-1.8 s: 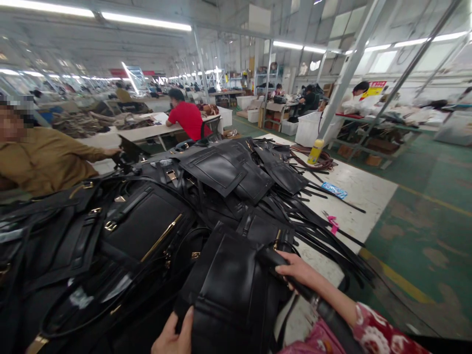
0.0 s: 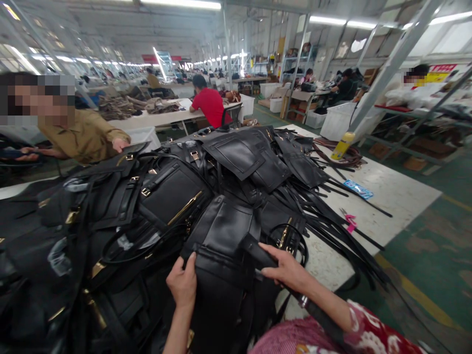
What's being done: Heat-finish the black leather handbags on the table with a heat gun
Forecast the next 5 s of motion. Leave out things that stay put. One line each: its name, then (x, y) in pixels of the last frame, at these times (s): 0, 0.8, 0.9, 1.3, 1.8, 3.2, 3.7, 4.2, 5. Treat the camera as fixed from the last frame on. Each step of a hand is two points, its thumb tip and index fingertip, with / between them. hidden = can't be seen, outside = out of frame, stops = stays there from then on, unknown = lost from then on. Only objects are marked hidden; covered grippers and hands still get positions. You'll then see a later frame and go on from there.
black heat gun with hose: (264, 259) (272, 294) (268, 290) (253, 274) (301, 241) (277, 229) (316, 258) (349, 266) (336, 270)
black leather handbag with gold zipper: (220, 261) (223, 259) (223, 259) (223, 257) (227, 248) (229, 255) (238, 269) (220, 252) (241, 263)
left hand: (196, 256)/(194, 257) (198, 252)/(192, 253) (198, 252)/(192, 253) (198, 253)/(191, 254) (264, 224)/(258, 210) (272, 255)/(274, 237) (221, 241)/(217, 230) (215, 219)/(216, 212) (270, 300)/(280, 280)
right hand: (267, 275)/(259, 248) (281, 314)/(263, 284) (277, 310)/(260, 281) (255, 289)/(243, 264) (297, 245)/(297, 227) (276, 238)/(269, 214) (319, 272)/(314, 245) (349, 277)/(346, 250) (336, 280)/(334, 255)

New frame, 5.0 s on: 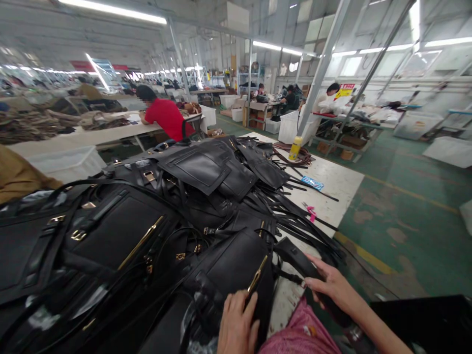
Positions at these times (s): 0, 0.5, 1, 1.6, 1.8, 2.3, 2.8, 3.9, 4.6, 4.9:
black heat gun with hose: (305, 267) (300, 276) (283, 262) (280, 254) (278, 254) (281, 253) (277, 250) (265, 245) (248, 235) (225, 303)
black leather handbag with gold zipper: (218, 290) (216, 283) (220, 290) (223, 291) (222, 290) (234, 282) (233, 278) (231, 273) (226, 295) (210, 326)
left hand: (254, 322)/(260, 295) (229, 305)/(235, 280) (232, 316)/(230, 296) (218, 264)/(214, 259) (216, 249)/(210, 258) (231, 273)/(233, 264) (218, 263)/(231, 246) (229, 250)/(230, 245) (183, 295)/(188, 290) (174, 344)/(182, 329)
right hand: (306, 278)/(302, 252) (305, 287)/(292, 265) (282, 269)/(274, 249) (279, 264)/(273, 243) (281, 265)/(275, 243) (285, 269)/(278, 243) (281, 263)/(274, 238) (268, 258)/(261, 237) (245, 244)/(242, 224) (236, 319)/(217, 292)

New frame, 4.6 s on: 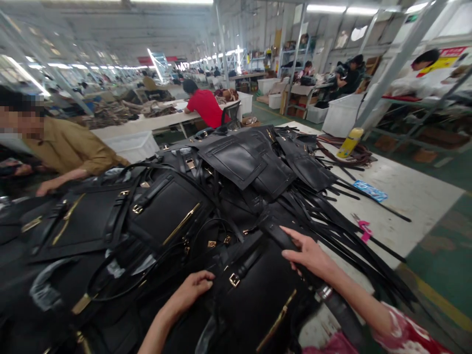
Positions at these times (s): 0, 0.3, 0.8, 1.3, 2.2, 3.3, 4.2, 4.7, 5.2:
black heat gun with hose: (286, 244) (256, 313) (226, 305) (217, 300) (229, 322) (325, 272) (290, 219) (309, 209) (345, 251)
black leather handbag with gold zipper: (254, 300) (241, 324) (227, 334) (234, 318) (223, 286) hidden (116, 188) (116, 188) hidden
black leather handbag with gold zipper: (286, 267) (286, 267) (286, 267) (286, 267) (286, 267) (286, 267) (262, 259) (266, 263) (272, 259)
left hand: (214, 283)/(218, 279) (203, 327)/(210, 314) (199, 323)/(207, 302) (202, 309)/(202, 289) (205, 338)/(201, 318) unknown
right hand: (282, 254)/(278, 229) (268, 336)/(247, 296) (231, 331)/(220, 287) (223, 321)/(216, 279) (236, 348)/(220, 303) (331, 284)/(321, 257) (286, 220)/(279, 210) (303, 209)/(299, 199) (349, 258)/(333, 239)

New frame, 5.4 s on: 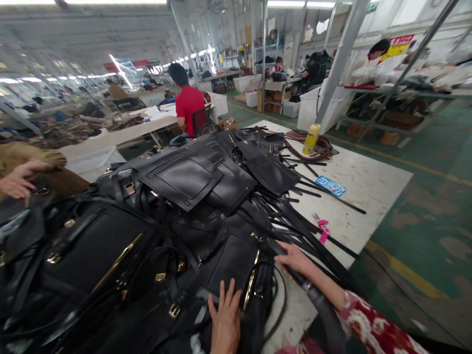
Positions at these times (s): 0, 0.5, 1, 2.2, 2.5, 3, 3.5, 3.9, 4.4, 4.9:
black heat gun with hose: (280, 253) (292, 299) (279, 351) (190, 307) (240, 330) (240, 336) (253, 285) (307, 290) (257, 342) (261, 337)
black leather handbag with gold zipper: (221, 290) (216, 310) (216, 321) outside outside outside (196, 344) (199, 324) (198, 324) (191, 336)
left hand: (231, 311)/(240, 295) (215, 327)/(220, 310) outside outside outside outside/(189, 338) unknown
right hand: (278, 261)/(272, 242) (296, 316)/(281, 278) outside/(267, 341) (186, 328)/(182, 291) (242, 352)/(230, 306) outside/(227, 319) (249, 310)/(244, 265) (305, 310)/(304, 267) outside/(247, 329) outside/(248, 317)

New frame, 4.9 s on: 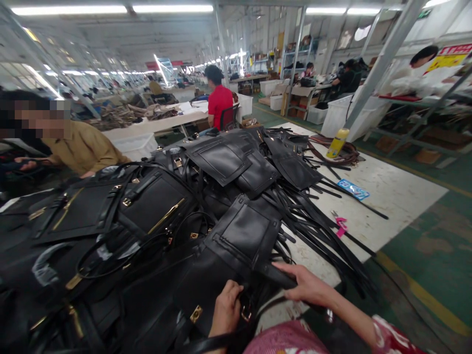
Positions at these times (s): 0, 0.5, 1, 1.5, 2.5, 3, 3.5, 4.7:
black heat gun with hose: (280, 278) (281, 286) (278, 297) (251, 290) (244, 260) (286, 252) (300, 238) (270, 229)
black leather handbag with gold zipper: (232, 258) (233, 258) (229, 258) (236, 273) (232, 270) (237, 264) (242, 257) (242, 261)
left hand: (233, 300)/(247, 291) (235, 302)/(248, 295) (230, 302)/(243, 295) (237, 336)/(251, 326) (242, 327)/(251, 328) unknown
right hand: (288, 295)/(270, 265) (289, 309)/(273, 273) (290, 322)/(270, 283) (258, 307)/(245, 275) (241, 271)/(232, 254) (286, 265)/(282, 241) (302, 246)/(291, 232) (272, 236)/(263, 222)

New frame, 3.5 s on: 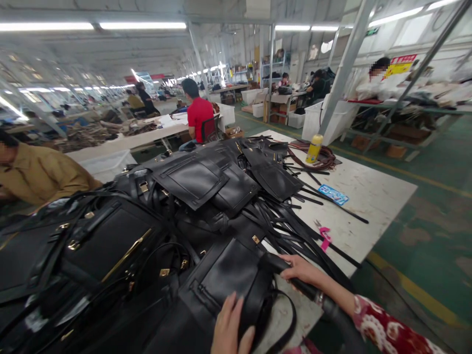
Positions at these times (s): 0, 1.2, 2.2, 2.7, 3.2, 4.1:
black heat gun with hose: (282, 265) (249, 259) (250, 252) (258, 241) (292, 252) (279, 305)
black leather handbag with gold zipper: (218, 300) (220, 303) (236, 292) (242, 292) (197, 312) (223, 302)
left hand: (248, 326)/(243, 302) (230, 279)/(224, 260) (230, 247)/(229, 248) (241, 273)/(240, 254) (164, 298)/(166, 304) (201, 352)/(202, 330)
right hand: (284, 277)/(272, 258) (250, 269)/(241, 250) (251, 263)/(246, 245) (254, 247)/(252, 230) (294, 261)/(289, 240) (297, 318)/(273, 286)

